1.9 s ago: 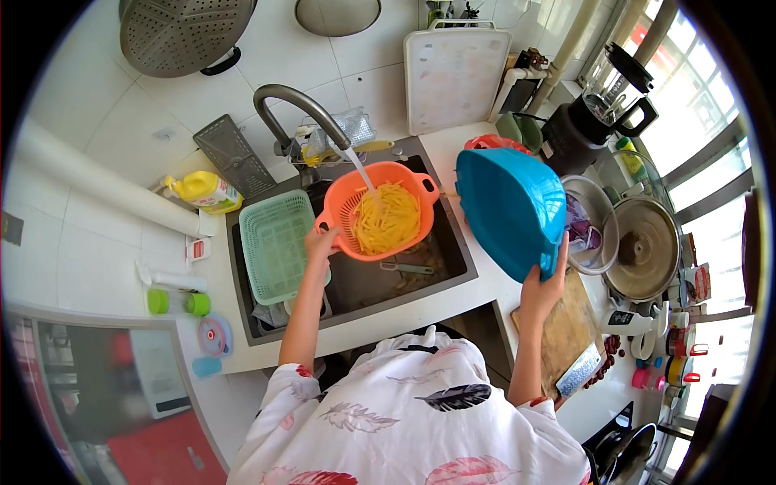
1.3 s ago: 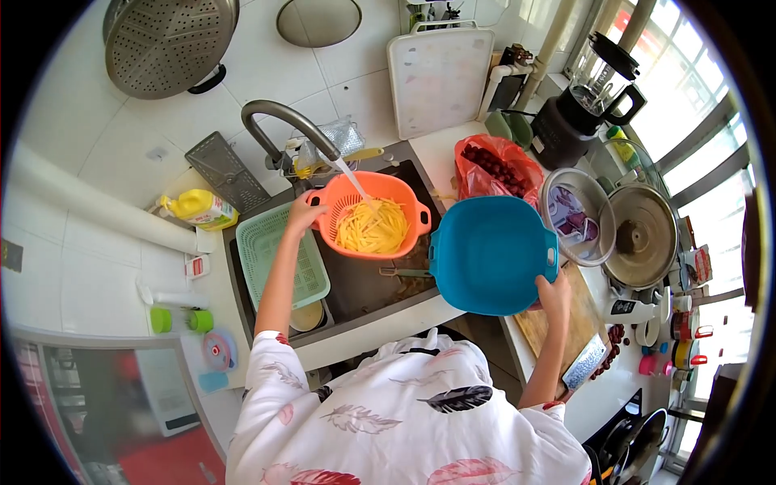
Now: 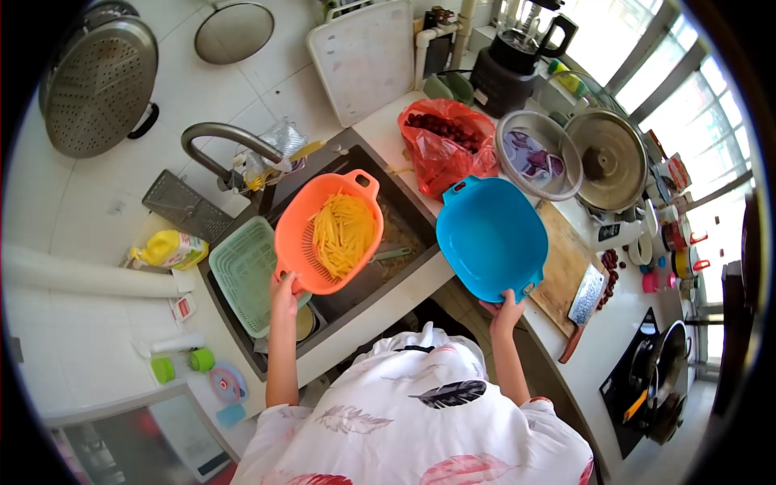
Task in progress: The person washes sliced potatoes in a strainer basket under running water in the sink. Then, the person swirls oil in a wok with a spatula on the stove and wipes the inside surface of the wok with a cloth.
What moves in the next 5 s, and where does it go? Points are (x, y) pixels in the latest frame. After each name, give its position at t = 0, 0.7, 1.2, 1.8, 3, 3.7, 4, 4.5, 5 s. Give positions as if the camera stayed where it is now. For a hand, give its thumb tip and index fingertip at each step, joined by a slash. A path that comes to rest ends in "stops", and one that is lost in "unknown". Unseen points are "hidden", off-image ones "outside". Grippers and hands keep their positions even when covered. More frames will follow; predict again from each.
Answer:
orange strainer basket of potato strips: (330, 233) (379, 244) (372, 252) (364, 223) (346, 246) (372, 253) (420, 277) (570, 286) (623, 302)
blue plastic basin: (491, 239) (548, 256) (558, 240) stops
left hand: (297, 271)/(288, 264) (341, 277)/(327, 275) (346, 281)/(338, 284) (322, 285)/(309, 279) (326, 301)/(330, 291) (300, 305)/(302, 298) (346, 282)/(354, 278) (497, 248)/(529, 220) (582, 253)/(592, 242)
right hand: (507, 290)/(507, 286) (550, 304)/(549, 298) (492, 301)/(485, 298) (404, 220)/(398, 213) (395, 244)/(388, 239) (419, 254)/(412, 241) (456, 269)/(451, 256) (565, 296)/(562, 278) (604, 321)/(602, 306)

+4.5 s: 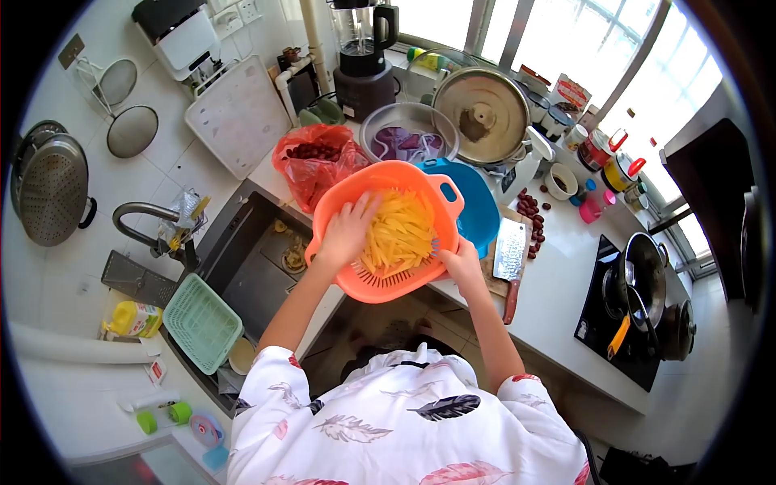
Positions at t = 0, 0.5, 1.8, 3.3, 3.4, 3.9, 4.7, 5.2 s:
orange strainer basket of potato strips: (386, 230) (463, 230) (450, 211) stops
metal spatula with black handle: (638, 298) (638, 298) (638, 298) (668, 319) (669, 315) (667, 333) (642, 316) (640, 313)
left hand: (358, 232)/(376, 195) (454, 205)/(466, 191) (403, 203)/(395, 188) (622, 340)/(620, 337) (620, 341)/(618, 337) (609, 348)/(606, 342) (612, 347)/(609, 341) (615, 346)/(611, 340)
right hand: (440, 251)/(436, 236) (512, 261)/(506, 248) (500, 225)/(502, 218) (679, 342)/(677, 341) (675, 340)/(675, 338) (684, 357)/(680, 356) (658, 345)/(652, 352) (650, 346)/(647, 356)

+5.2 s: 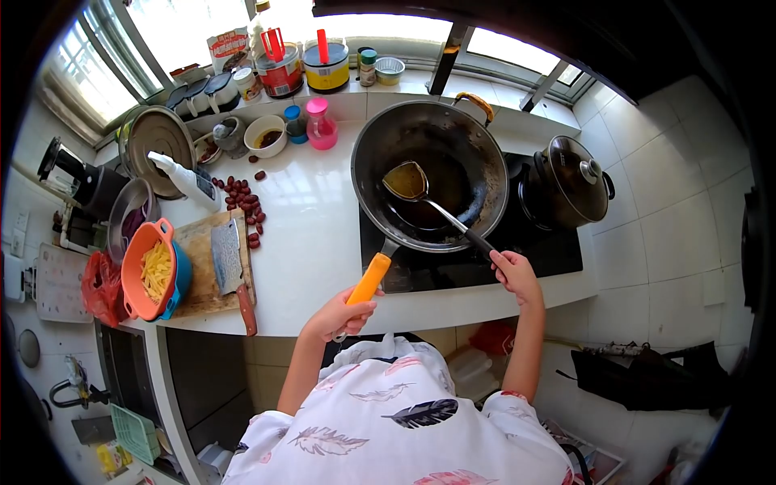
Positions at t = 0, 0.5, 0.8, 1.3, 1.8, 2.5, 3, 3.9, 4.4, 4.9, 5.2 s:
metal spatula with black handle: (443, 213) (464, 203) (477, 200) (487, 206) (433, 208) (437, 208) (444, 211) (310, 212) (268, 235) (286, 222) (285, 231)
small white bowl: (266, 136) (266, 136) (266, 136) (266, 136) (266, 136) (265, 135) (285, 164) (301, 183) stops
left hand: (376, 307)/(379, 295) (373, 302)/(378, 292) (371, 295)/(377, 288) (360, 280)/(376, 285) (277, 210)/(285, 208) (259, 145)/(262, 152) (270, 171)/(274, 178) (269, 240)/(286, 248) (273, 264)/(285, 270) (279, 275)/(275, 269) (274, 277)/(268, 267)
right hand: (492, 252)/(495, 269) (507, 251)/(513, 259) (520, 257)/(535, 253) (528, 256)/(527, 268) (480, 258)/(468, 276) (452, 288)/(455, 292) (456, 284)/(468, 284) (329, 307)/(313, 316) (260, 298)/(260, 307) (314, 330)/(313, 331) (330, 331)/(327, 332)

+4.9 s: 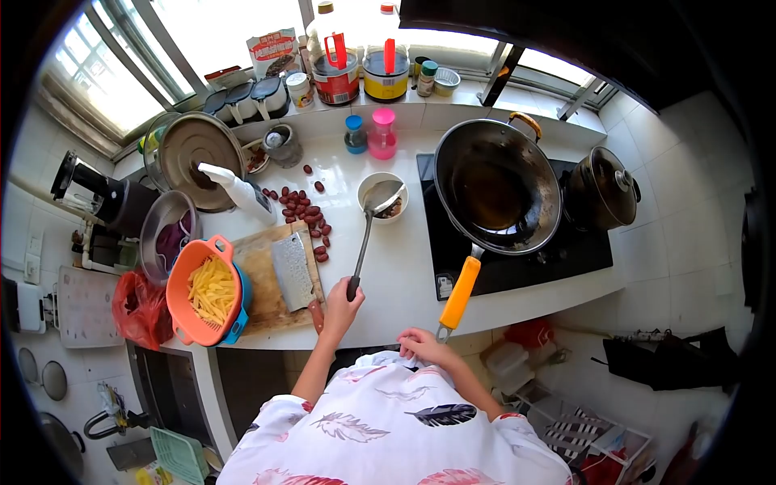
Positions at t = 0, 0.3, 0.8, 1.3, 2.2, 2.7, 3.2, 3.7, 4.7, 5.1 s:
black wok with orange handle: (497, 187) (497, 187) (497, 187) (497, 187) (498, 187) (500, 190) (498, 177) (461, 175) (476, 180) (464, 178)
metal spatula with black handle: (366, 236) (366, 245) (350, 250) (343, 241) stops
left hand: (360, 289)/(354, 283) (354, 291)/(347, 282) (335, 291)/(329, 285) (323, 279)/(318, 271) (353, 279)/(353, 272) (491, 298)/(486, 284) (496, 332)/(494, 293) (489, 347)/(478, 305) (483, 358)/(487, 313) (466, 350)/(475, 304)
right hand: (400, 339)/(397, 340) (413, 339)/(408, 340) (408, 332)/(405, 336) (419, 333)/(413, 336) (466, 276)/(448, 274) (470, 288)/(472, 294) (468, 308)/(473, 309) (460, 331)/(464, 330) (460, 336)/(461, 336) (448, 328)/(449, 328)

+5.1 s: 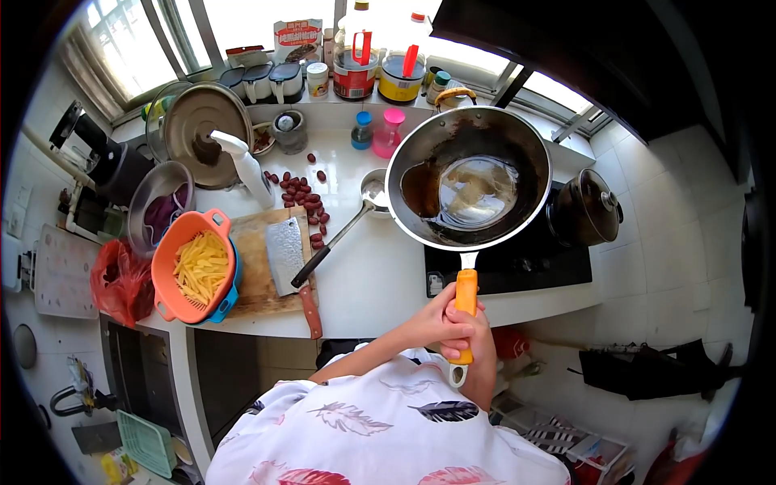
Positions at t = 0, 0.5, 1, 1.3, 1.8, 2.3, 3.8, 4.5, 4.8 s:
black wok with orange handle: (468, 179) (462, 174) (456, 165) (450, 164) (442, 163) (443, 163) (443, 168) (464, 194) (484, 202)
left hand: (471, 331)/(478, 289) (453, 300)/(468, 276) (426, 279)/(451, 264) (413, 277)/(443, 262) (400, 277)/(431, 266) (396, 281)/(423, 270) (408, 277)/(432, 273) (473, 289)/(481, 284) (498, 299)/(498, 295)
right hand: (453, 310)/(453, 311) (438, 291)/(439, 288) (411, 274)/(419, 264) (398, 271)/(410, 262) (380, 276)/(392, 265) (373, 284)/(384, 276) (386, 286)/(401, 282) (463, 302)/(468, 287) (488, 315)/(489, 296)

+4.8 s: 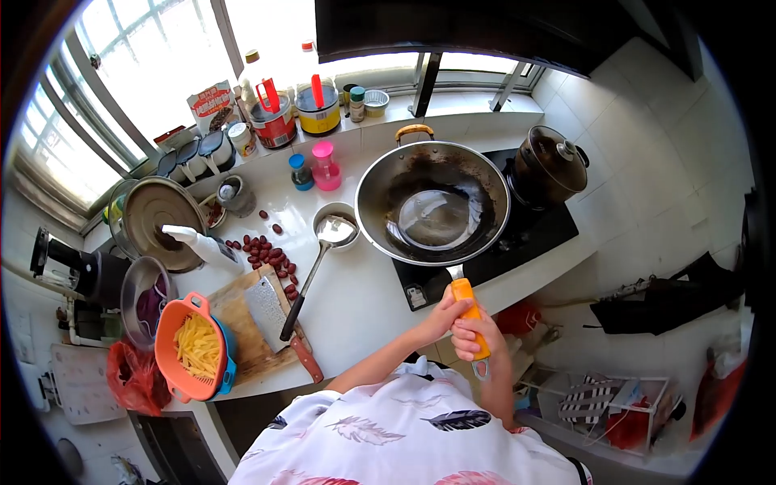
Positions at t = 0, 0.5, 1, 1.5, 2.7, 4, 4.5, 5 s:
black wok with orange handle: (433, 204) (447, 199) (447, 199) (446, 200) (446, 200) (453, 204) (460, 208) (461, 205)
metal spatula with black handle: (312, 273) (312, 273) (312, 271) (308, 269) (316, 257) (499, 252) (489, 211) (493, 228)
left hand: (469, 300)/(470, 294) (475, 294)/(475, 286) (305, 301)/(298, 290) (302, 295)/(296, 291) (306, 297)/(294, 292) (484, 311)/(471, 313) (491, 306)/(484, 311) (484, 293)/(484, 309)
right hand: (460, 321)/(457, 301) (471, 314)/(466, 303) (468, 310)/(465, 309) (468, 308)/(465, 308) (475, 297)/(469, 310) (536, 281)/(537, 288) (524, 232)/(526, 244) (527, 241)/(532, 254)

